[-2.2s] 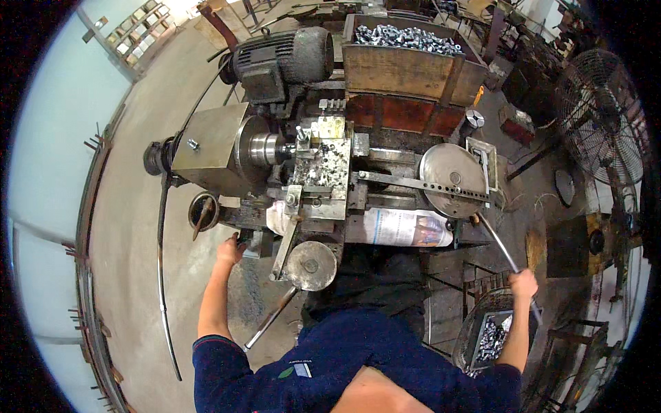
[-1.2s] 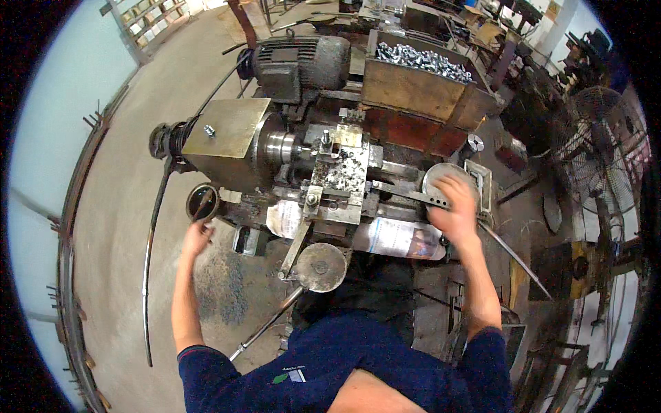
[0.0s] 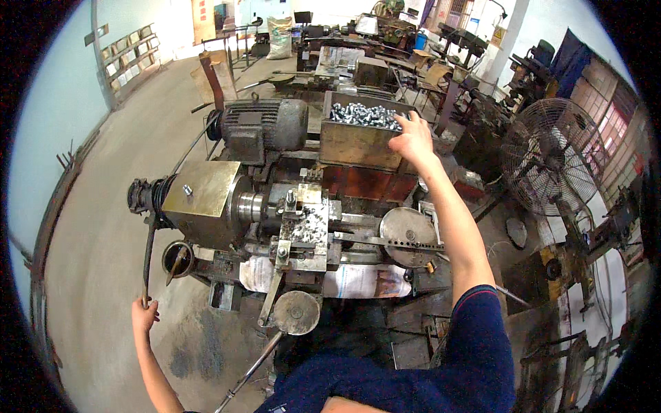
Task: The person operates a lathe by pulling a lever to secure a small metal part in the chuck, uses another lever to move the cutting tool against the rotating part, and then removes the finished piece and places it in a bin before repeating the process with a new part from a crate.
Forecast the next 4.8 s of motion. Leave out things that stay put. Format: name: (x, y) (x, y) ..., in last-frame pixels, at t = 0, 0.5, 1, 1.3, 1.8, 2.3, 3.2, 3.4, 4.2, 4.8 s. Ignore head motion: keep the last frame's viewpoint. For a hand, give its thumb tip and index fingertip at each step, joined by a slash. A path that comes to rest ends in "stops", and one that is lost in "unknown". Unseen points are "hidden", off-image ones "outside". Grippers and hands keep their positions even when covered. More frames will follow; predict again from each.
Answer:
steel feed lever on round disc: (504, 291) (504, 291) (504, 291) (504, 291) (504, 291) (504, 291) (504, 291) (504, 291) (504, 291) (477, 275)
long chuck clamping lever: (146, 289) (139, 283) (134, 261) (132, 265) (132, 263) (148, 289) (157, 319) (158, 320) (129, 317) (129, 317)
small metal part: hidden hidden hidden hidden (448, 353) (466, 289) (275, 205) (274, 203) (268, 210) (268, 210)
left hand: (154, 303)/(149, 301) (150, 292)/(150, 289) (148, 276)/(149, 273) (146, 276)/(147, 273) (141, 275)/(145, 273) (157, 287)/(156, 288) (165, 328)/(155, 322) (165, 328)/(157, 324) (189, 301)/(183, 294) (207, 307)/(204, 296)
right hand: (394, 139)/(398, 121) (495, 265)/(495, 256) (469, 359)/(469, 359) (453, 354)/(451, 354) (450, 357)/(454, 351) (467, 298)/(463, 295) (274, 224)/(274, 214) (267, 216)/(271, 211) (322, 217)/(316, 204) (476, 280)/(481, 270)

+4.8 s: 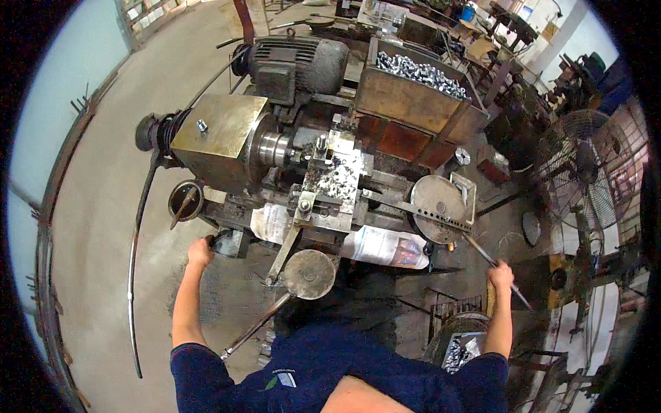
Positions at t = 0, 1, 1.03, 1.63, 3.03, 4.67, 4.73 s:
steel feed lever on round disc: (496, 266) (454, 289) (456, 288) (497, 262) (501, 266) stops
long chuck clamping lever: (133, 263) (133, 263) (133, 263) (133, 263) (153, 234) (145, 207) (144, 208)
lathe tool carriage: (335, 182) (314, 179) (313, 178) (319, 186) (336, 184) stops
small metal part: (293, 154) (293, 154) (293, 154) (293, 154) (329, 141) hidden hidden
left hand: (213, 251)/(211, 239) (214, 247)/(210, 235) (215, 248)/(211, 235) (224, 250)/(216, 242) (162, 244)/(160, 242) (152, 221)/(154, 218) (151, 220)/(153, 217)
right hand: (492, 270)/(499, 260) (453, 320)/(458, 319) (457, 318)/(462, 318) (497, 270)/(503, 265) (338, 155)/(344, 142) (456, 338)/(456, 339) (454, 339)/(454, 339)

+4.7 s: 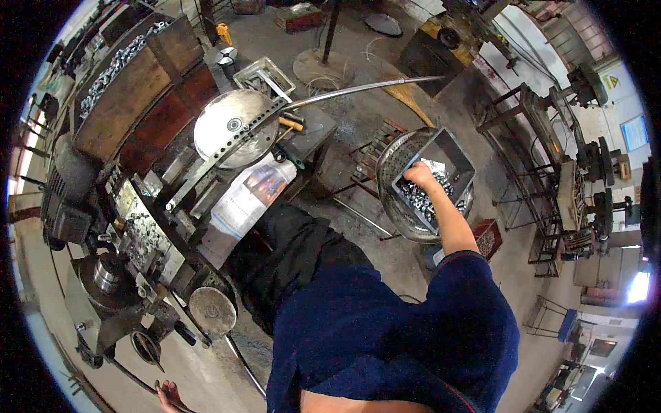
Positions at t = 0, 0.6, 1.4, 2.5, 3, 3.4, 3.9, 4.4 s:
steel feed lever on round disc: (358, 88) (358, 88) (358, 88) (358, 88) (362, 89) (372, 91) (345, 152) (368, 119)
long chuck clamping lever: (145, 386) (152, 387) (167, 393) outside outside stops
lathe tool carriage: (145, 232) (145, 232) (145, 232) (145, 232) (145, 232) (161, 219) (151, 234) (151, 235)
small metal part: hidden (407, 177) (143, 222) (120, 250) stops
left hand: (155, 385)/(155, 380) (152, 383)/(153, 376) (175, 386)/(169, 391) (168, 411)/(164, 412) (191, 338)/(188, 336) (200, 350)/(192, 347) (210, 351)/(206, 348) (191, 340)/(182, 340)
right hand: (407, 176)/(408, 176) (410, 175)/(412, 175) (173, 227)/(150, 232) (118, 265)/(107, 259) (318, 102)/(313, 92) (376, 103)/(379, 91) (377, 189)/(381, 178) (384, 127)/(391, 121)

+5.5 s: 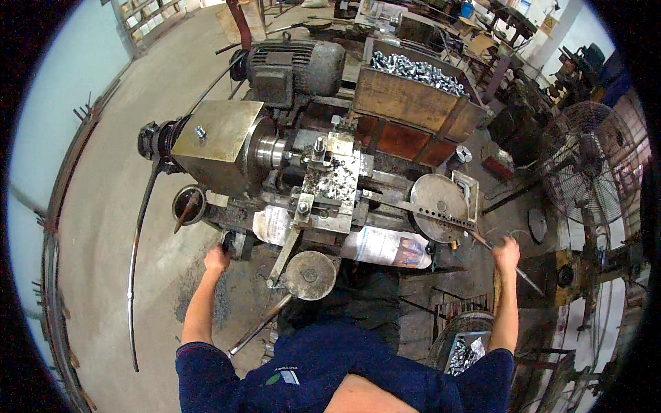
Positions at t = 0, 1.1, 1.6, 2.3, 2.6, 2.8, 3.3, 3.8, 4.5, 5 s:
long chuck clamping lever: (132, 264) (155, 247) (158, 240) (161, 193) (161, 197) (160, 201) (167, 242) (157, 252) (155, 281) (119, 261)
small metal part: (291, 156) (299, 145) hidden hidden hidden hidden hidden hidden hidden hidden
small metal part: hidden hidden hidden hidden hidden hidden (479, 348) (470, 240) (297, 152) (291, 146)
left hand: (231, 254)/(223, 252) (167, 259)/(162, 257) (163, 247)/(163, 246) (157, 244)/(157, 242) (157, 247)/(159, 246) (159, 244)/(161, 244) (159, 250)/(162, 252) (167, 251)/(169, 251) (171, 284)/(162, 284) (122, 269)/(122, 266)
right hand: (497, 247)/(503, 237) (317, 162)/(318, 149) (412, 136)/(419, 108) (475, 349)/(477, 351) (465, 348)/(466, 351) (467, 351)/(469, 354) (463, 349)/(466, 351) (469, 264)/(466, 247) (293, 172)/(296, 163) (288, 161)/(293, 156)

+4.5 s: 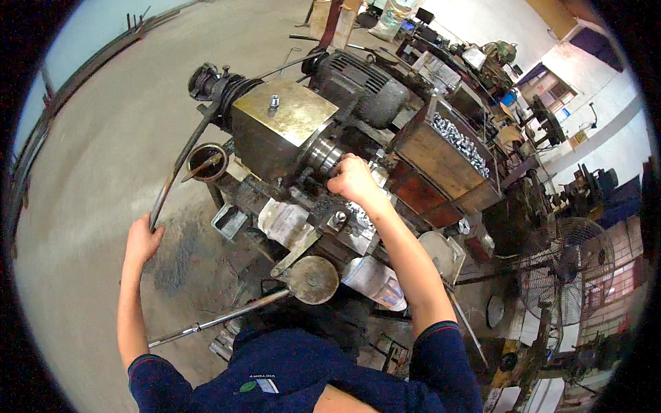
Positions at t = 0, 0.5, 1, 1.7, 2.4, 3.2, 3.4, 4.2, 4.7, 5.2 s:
steel feed lever on round disc: (466, 323) (466, 323) (466, 323) (444, 343) (419, 338) (468, 327) stops
long chuck clamping lever: (153, 219) (117, 178) (137, 194) (137, 194) (137, 194) (137, 194) (137, 194) (162, 192) (169, 177) (209, 133)
lathe tool carriage: (358, 219) (358, 219) (358, 219) (343, 202) (343, 199) (350, 206) (363, 211) stops
left hand: (160, 229)/(150, 224) (112, 189)/(113, 186) (220, 227)/(217, 215) (189, 232)/(188, 226) (201, 223)/(198, 214) (221, 225)/(213, 217) (216, 222)/(211, 213) (165, 203)/(159, 200) (171, 188)/(171, 188) (170, 188)/(169, 187)
right hand: (334, 182)/(339, 175) (338, 170)/(341, 168) (429, 254)/(432, 240) (438, 354)/(445, 352) (410, 362)/(413, 363) (459, 325)/(468, 319) (446, 290)/(458, 277) (357, 183)/(364, 177) (458, 196)/(467, 176) (421, 393)/(423, 391)

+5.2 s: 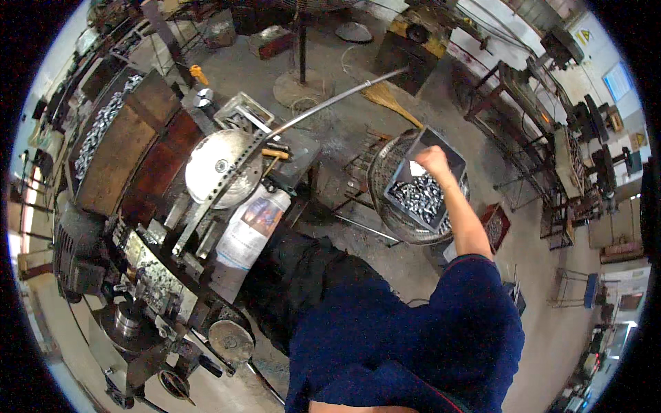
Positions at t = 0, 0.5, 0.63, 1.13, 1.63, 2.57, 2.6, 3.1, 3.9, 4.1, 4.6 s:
long chuck clamping lever: (150, 405) (153, 405) (155, 406) outside outside outside outside outside outside outside outside
small metal part: hidden hidden hidden (417, 168) (431, 158) (129, 301) (130, 301) (129, 289) (126, 302) (123, 307) (124, 313)
left hand: outside outside outside outside outside/(203, 412) outside/(202, 412) outside outside/(201, 411) outside outside outside
right hand: (418, 166)/(417, 161) (434, 174)/(442, 171) (431, 173)/(438, 171) (419, 172)/(420, 169) (438, 162)/(442, 162) (147, 298)/(137, 298) (146, 301)/(137, 299) (148, 295)/(139, 287) (133, 307)/(133, 298) (128, 309)/(129, 299) (129, 317)/(129, 307)

